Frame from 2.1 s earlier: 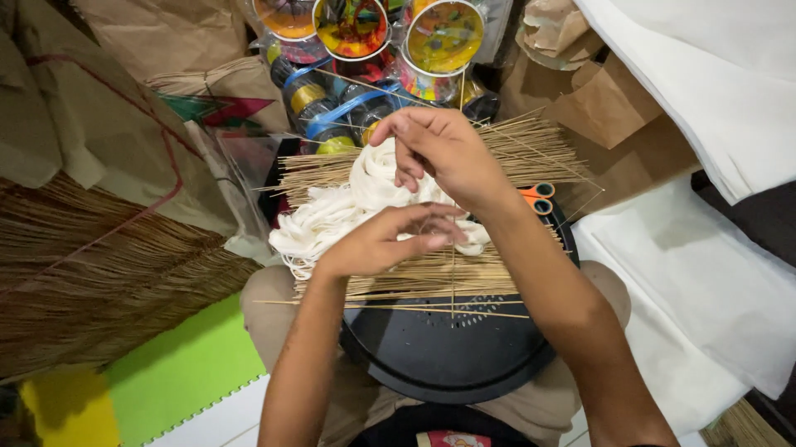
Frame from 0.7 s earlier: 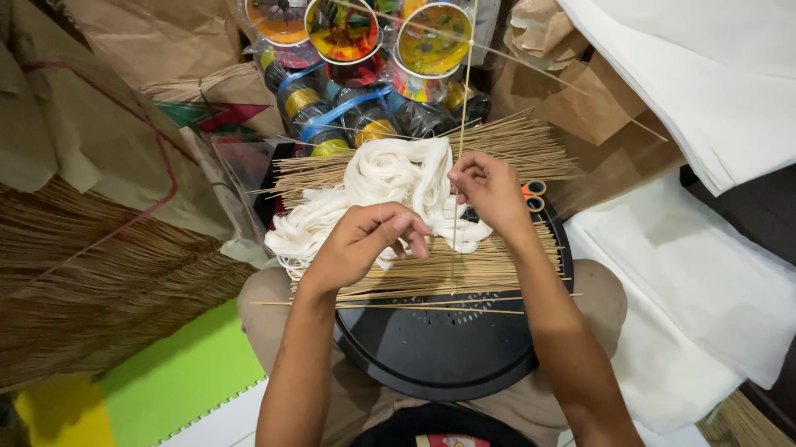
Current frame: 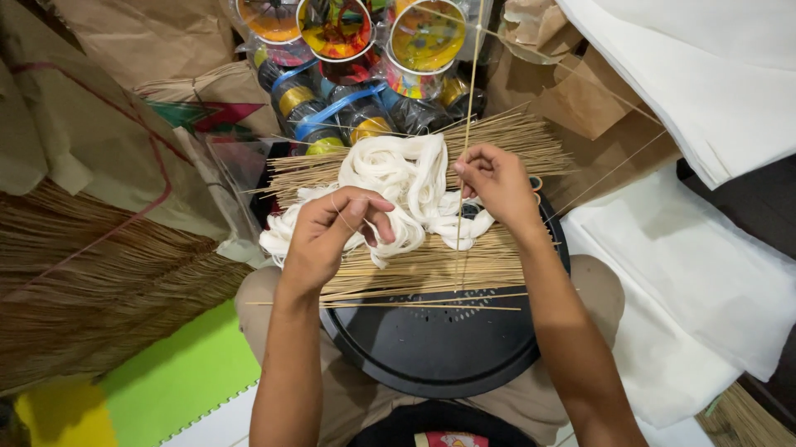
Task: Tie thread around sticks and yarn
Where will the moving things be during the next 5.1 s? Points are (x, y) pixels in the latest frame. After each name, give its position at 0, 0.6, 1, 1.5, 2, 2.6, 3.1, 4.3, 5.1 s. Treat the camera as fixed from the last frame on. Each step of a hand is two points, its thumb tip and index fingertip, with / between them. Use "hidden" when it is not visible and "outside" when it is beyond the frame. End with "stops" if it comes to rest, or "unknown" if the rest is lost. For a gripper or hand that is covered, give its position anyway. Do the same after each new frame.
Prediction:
crossed bamboo stick kite frame: (469, 118) (492, 105) (482, 101) (480, 103) (480, 101) (480, 99) (483, 97) (490, 98) (464, 132)
thin white thread strand: (376, 223) (445, 287) (440, 304) (422, 302) (436, 298) (452, 294) (460, 303) (449, 294) (420, 274)
left hand: (363, 201)/(391, 205) (441, 285)/(448, 243) (438, 303)/(441, 302) (414, 299)/(416, 297) (418, 308)/(447, 266) (450, 295)/(453, 294) (461, 307)/(464, 303) (442, 291)/(447, 288) (408, 269)/(403, 271)
right hand: (458, 167)/(458, 162) (474, 144)/(475, 138) (463, 142)/(465, 135) (464, 142)/(465, 137) (463, 144)/(463, 137) (461, 144)/(463, 138) (462, 137)/(465, 134) (470, 140)/(472, 135) (459, 191)/(456, 182)

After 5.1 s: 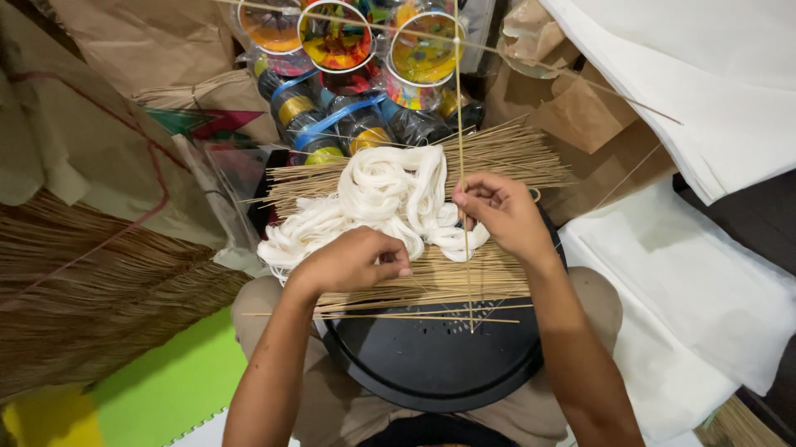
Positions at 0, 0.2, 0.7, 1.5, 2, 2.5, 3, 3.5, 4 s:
crossed bamboo stick kite frame: (460, 139) (451, 146) (433, 167) (446, 177) (440, 180) (440, 183) (436, 190) (424, 191) (422, 194)
thin white thread strand: (417, 278) (405, 263) (386, 237) (343, 210) (336, 189) (334, 187) (331, 188) (314, 182) (277, 157)
left hand: (404, 274)/(400, 275) (395, 258)/(388, 260) (375, 227)/(368, 230) (332, 205)/(328, 206) (327, 187)/(328, 184) (324, 184)/(325, 182) (320, 185)/(321, 183) (306, 174)/(307, 166) (268, 132)/(287, 128)
right hand: (455, 197)/(453, 188) (449, 213)/(446, 202) (434, 230)/(431, 225) (446, 231)/(443, 227) (432, 238)/(431, 234) (432, 243)/(432, 242) (429, 254)/(430, 254) (425, 253)/(422, 249) (426, 250)/(421, 249)

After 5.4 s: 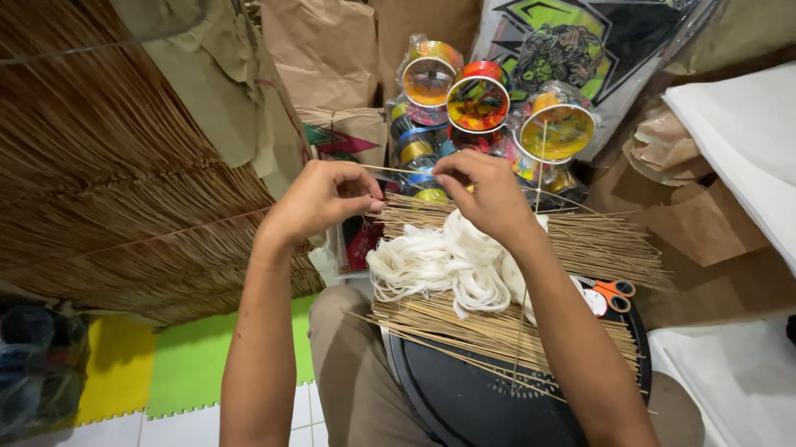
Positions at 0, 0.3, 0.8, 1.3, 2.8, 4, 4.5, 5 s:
crossed bamboo stick kite frame: (535, 230) (535, 228) (531, 231) (527, 231) (537, 232) (555, 244) stops
thin white thread strand: (382, 209) (366, 203) (361, 201) (349, 214) (371, 203) (382, 215) (371, 222) (372, 227)
left hand: (378, 208)/(382, 197) (356, 197)/(357, 181) (354, 188)/(361, 181) (337, 193)/(345, 181) (367, 213)/(367, 207) (368, 236)/(369, 232) (353, 253)/(353, 252) (351, 243)/(349, 241)
right hand: (440, 178)/(432, 173) (439, 180)/(434, 175) (406, 187)/(396, 177) (382, 186)/(368, 181) (381, 192)/(381, 188) (404, 175)/(402, 173) stops

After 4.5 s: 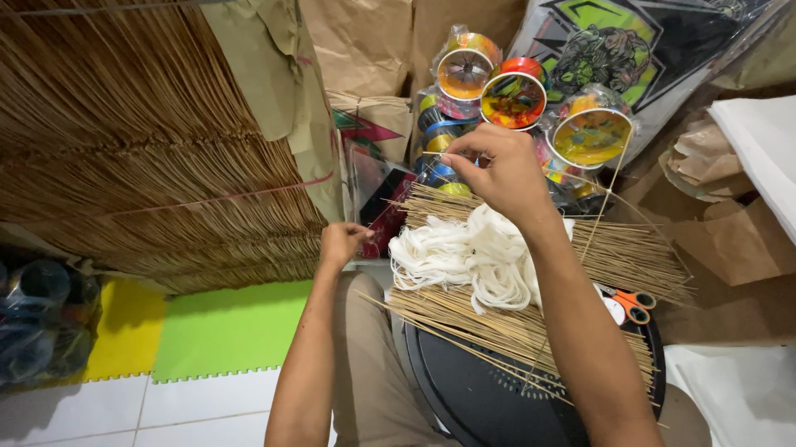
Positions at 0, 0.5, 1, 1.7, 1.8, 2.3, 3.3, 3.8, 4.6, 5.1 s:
crossed bamboo stick kite frame: (590, 241) (587, 240) (599, 238) (603, 236) (605, 237) (611, 239) (573, 232) (568, 234) (583, 251) (592, 253)
thin white thread strand: (396, 205) (396, 210) (387, 220) (394, 209) (403, 210) (433, 200) (435, 152) (434, 170) (407, 168) (386, 171)
left hand: (371, 236)/(370, 235) (369, 226)/(368, 223) (357, 254)/(351, 248) (351, 248)/(346, 221) (371, 242)/(372, 217) (421, 220)/(422, 215) (414, 150)/(419, 149) (414, 154)/(419, 152) (362, 154)/(367, 153) (312, 170)/(317, 157)
right hand: (446, 158)/(444, 156) (441, 162)/(439, 157) (461, 156)/(461, 150) (464, 157)/(463, 150) (464, 155)/(464, 148) (472, 153)/(472, 148) (456, 184)/(450, 172) (445, 193)/(442, 189) (459, 177)/(459, 174) (465, 174)/(467, 171)

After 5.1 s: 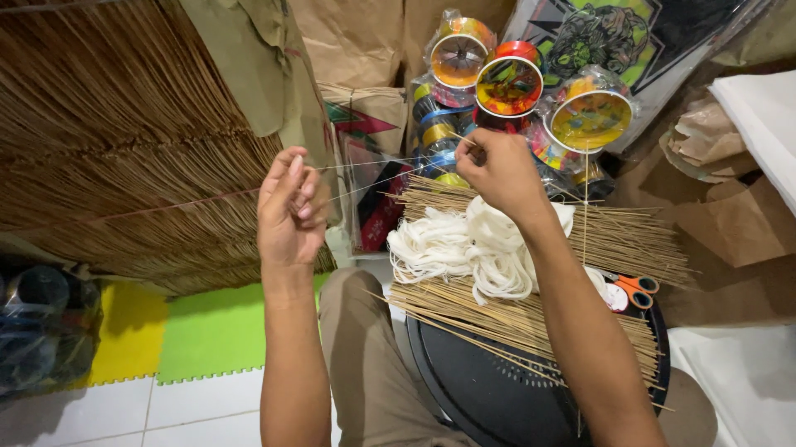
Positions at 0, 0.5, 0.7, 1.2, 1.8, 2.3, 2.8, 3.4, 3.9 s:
crossed bamboo stick kite frame: (586, 236) (569, 235) (553, 230) (572, 230) (577, 233) (563, 242) (569, 240) (563, 242) (552, 241)
thin white thread strand: (373, 163) (404, 172) (415, 178) (407, 170) (385, 185) (434, 190) (388, 187) (442, 222) (427, 227)
left hand: (296, 164)/(301, 152) (370, 177)/(374, 155) (407, 181)/(412, 162) (369, 188)/(374, 181) (331, 215)/(317, 209) (456, 267)/(458, 245) (345, 219)/(322, 202) (445, 288)/(445, 285) (432, 263)/(430, 261)
right hand: (455, 162)/(457, 159) (439, 169)/(429, 151) (423, 185)/(411, 159) (448, 147)/(445, 142) (453, 140)/(454, 136) (442, 146)/(425, 140) (447, 151)/(430, 142) (440, 158)/(426, 145) (428, 176)/(411, 158)

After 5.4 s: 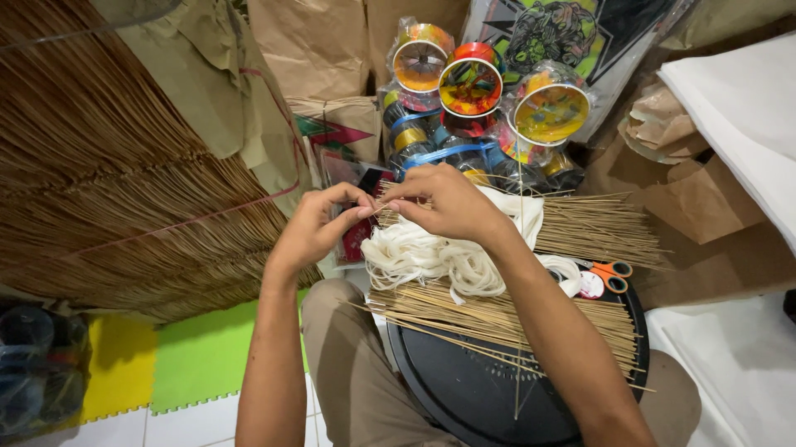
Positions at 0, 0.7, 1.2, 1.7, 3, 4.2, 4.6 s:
thin white thread strand: (376, 211) (379, 216) (383, 226) (370, 224) (370, 196) (389, 187) (373, 183)
left hand: (372, 210)/(373, 211) (366, 206)/(366, 204) (367, 205)/(370, 204) (351, 200)/(353, 197) (349, 188)/(350, 184) (390, 181)/(389, 176) (364, 180)/(367, 176)
right hand: (389, 208)/(377, 200) (391, 208)/(381, 181) (524, 148)/(527, 143) (516, 158)/(513, 152) (544, 148)/(543, 138) (512, 162)/(513, 148) (509, 169)/(510, 154)

